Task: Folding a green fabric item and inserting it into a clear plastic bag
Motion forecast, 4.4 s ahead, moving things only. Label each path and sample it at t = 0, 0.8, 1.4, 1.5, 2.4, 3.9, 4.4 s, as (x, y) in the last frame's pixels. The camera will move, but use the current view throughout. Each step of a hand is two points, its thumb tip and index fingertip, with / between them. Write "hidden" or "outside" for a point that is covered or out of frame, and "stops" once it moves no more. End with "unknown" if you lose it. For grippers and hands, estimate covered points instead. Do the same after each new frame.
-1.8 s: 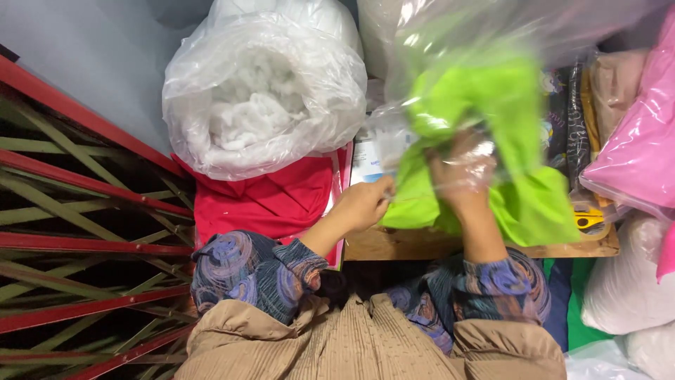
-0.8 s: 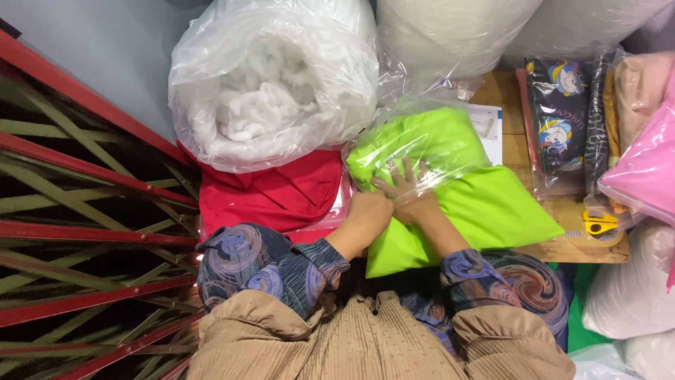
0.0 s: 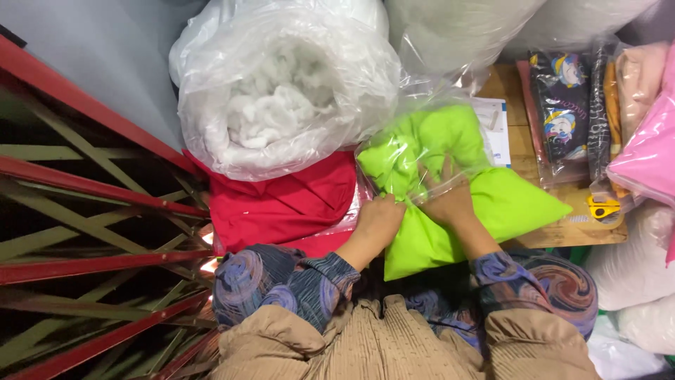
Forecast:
lime green fabric cushion: (448, 188) (437, 172) (447, 185) (446, 183) (439, 172) (553, 140) (467, 177)
clear plastic zip bag: (427, 135) (413, 133) (430, 134) (431, 135) (429, 134) (560, 101) (463, 129)
left hand: (397, 208)/(397, 212) (386, 207)/(390, 210) (381, 203)/(381, 201) (382, 205)/(380, 203) (389, 217)/(386, 214) (444, 188)/(441, 178) (408, 210)/(409, 196)
right hand: (408, 197)/(420, 164) (384, 182)/(380, 160) (431, 267)/(413, 214) (442, 241)/(417, 211) (426, 221)/(414, 197) (485, 196)/(492, 198) (455, 237)/(459, 201)

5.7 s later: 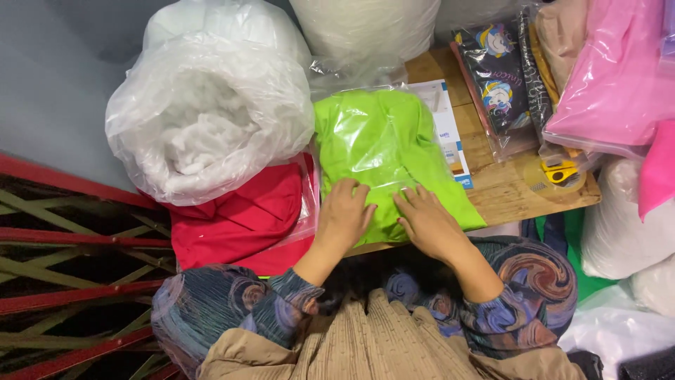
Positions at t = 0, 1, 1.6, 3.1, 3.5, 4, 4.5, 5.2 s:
lime green fabric cushion: (385, 164) (386, 163) (388, 166) (435, 124) (457, 130) (374, 186) (373, 185) (372, 181)
clear plastic zip bag: (374, 127) (375, 125) (375, 128) (420, 102) (442, 98) (362, 152) (361, 154) (360, 148)
left hand: (372, 206)/(366, 190) (427, 165)/(427, 155) (420, 171)/(419, 159) (332, 205)/(336, 201) (333, 220)/(325, 175) (346, 231)/(332, 190) (347, 228)/(333, 219) (345, 225)/(343, 223)
right hand: (400, 220)/(394, 195) (388, 174)/(407, 144) (403, 160)/(405, 129) (459, 155)/(455, 136) (472, 180)/(457, 163) (416, 236)/(444, 220) (361, 260)/(360, 225) (364, 238)/(361, 208)

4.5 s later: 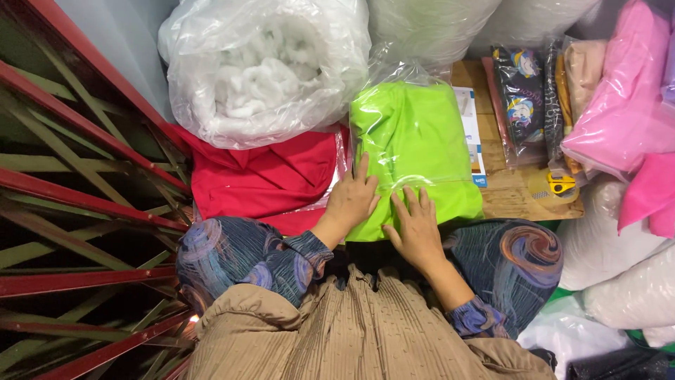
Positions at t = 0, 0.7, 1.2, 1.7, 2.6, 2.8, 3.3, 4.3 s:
lime green fabric cushion: (413, 158) (415, 154) (417, 150) (417, 145) (423, 141) (422, 142) (419, 138) (422, 129)
clear plastic zip bag: (409, 127) (411, 121) (412, 116) (407, 114) (417, 119) (417, 120) (415, 118) (423, 113)
left hand: (376, 195)/(367, 183) (382, 189)/(379, 188) (385, 188)/(381, 188) (378, 186)/(376, 187) (387, 195)/(385, 192) (384, 196)/(380, 195) (381, 196)/(377, 194) (441, 216)/(434, 205)
right hand: (385, 227)/(392, 194) (395, 206)/(394, 179) (397, 158)/(402, 134) (373, 155)/(372, 138) (405, 183)/(399, 162) (390, 190)/(382, 172) (389, 208)/(398, 169) (469, 183)/(477, 153)

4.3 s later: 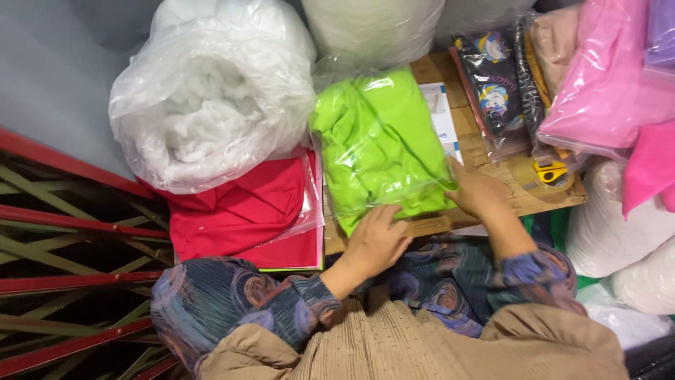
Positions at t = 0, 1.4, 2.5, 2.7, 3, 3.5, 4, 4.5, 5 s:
lime green fabric cushion: (382, 148) (384, 134) (424, 132) (469, 143) (399, 169) (392, 127) (413, 160) (433, 149) (381, 163)
clear plastic zip bag: (380, 132) (383, 129) (419, 134) (469, 145) (398, 162) (395, 115) (415, 150) (434, 134) (401, 153)
left hand: (411, 238)/(402, 227) (381, 223)/(385, 201) (358, 47)/(368, 12) (328, 76)/(339, 39) (262, 95)/(265, 55) (240, 79)/(245, 46) (319, 155)/(272, 81) (370, 162)/(371, 149) (389, 129)/(371, 116)
right hand: (445, 193)/(450, 159) (445, 200)/(443, 156) (522, 211)/(522, 190) (586, 137)/(590, 138) (509, 96)/(521, 94) (537, 53)/(552, 62) (476, 80)/(493, 87) (483, 157)/(482, 150) (418, 238)/(431, 224)

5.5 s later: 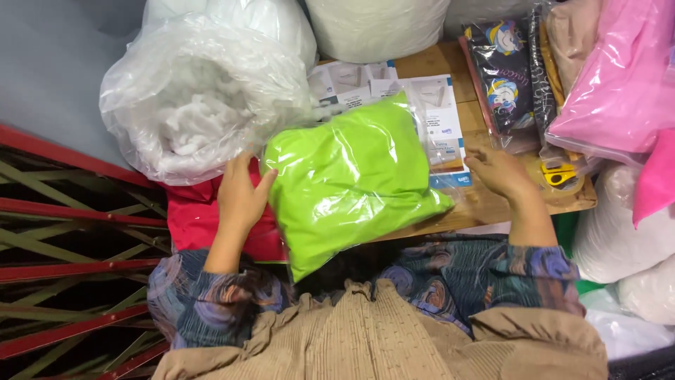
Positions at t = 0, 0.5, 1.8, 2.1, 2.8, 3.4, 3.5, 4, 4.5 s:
lime green fabric cushion: (353, 185) (365, 183) (344, 181) (345, 190) (363, 192) (370, 187) (368, 188) (357, 208) (371, 207)
clear plastic zip bag: (359, 182) (367, 182) (351, 180) (345, 190) (354, 193) (360, 188) (359, 190) (349, 205) (358, 205)
left hand: (275, 173)/(254, 155) (312, 199)/(307, 181) (254, 173)/(253, 172) (269, 181)/(254, 180) (279, 184)/(278, 170) (272, 176)/(271, 170) (277, 178)/(284, 180) (257, 168)/(252, 165) (346, 223)/(334, 192)
right hand: (470, 163)/(469, 153) (432, 154)/(432, 146) (423, 156)/(429, 124) (437, 177)/(443, 171) (450, 162)/(444, 155) (445, 175)/(437, 155) (453, 183)/(435, 149) (424, 188)/(418, 158) (484, 139)/(481, 127)

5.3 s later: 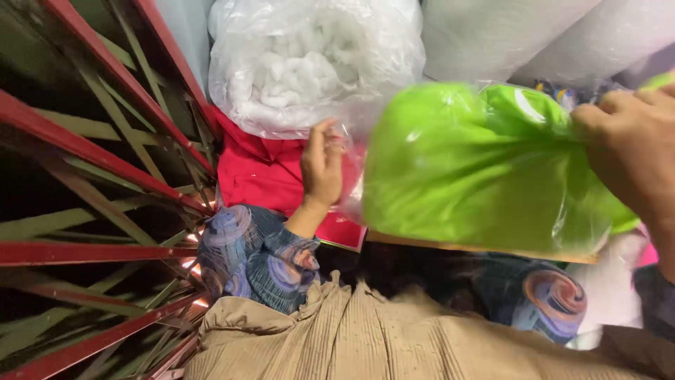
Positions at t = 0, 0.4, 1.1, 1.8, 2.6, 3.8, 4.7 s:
lime green fabric cushion: (496, 169) (482, 159) (576, 104) (465, 174) (482, 174) (472, 151) (469, 149)
clear plastic zip bag: (485, 169) (476, 157) (559, 107) (462, 172) (480, 166) (470, 154) (469, 159)
left hand: (341, 140)/(336, 120) (324, 139)/(336, 120) (352, 158)/(360, 141) (420, 246)/(417, 226) (466, 233)/(450, 234) (454, 233)/(445, 234) (429, 236)/(427, 237)
right hand: (587, 155)/(571, 144) (570, 183)/(555, 153) outside/(674, 127) (508, 221)/(512, 213) (461, 228)/(467, 197) (440, 105)/(441, 93) (412, 181)/(428, 160)

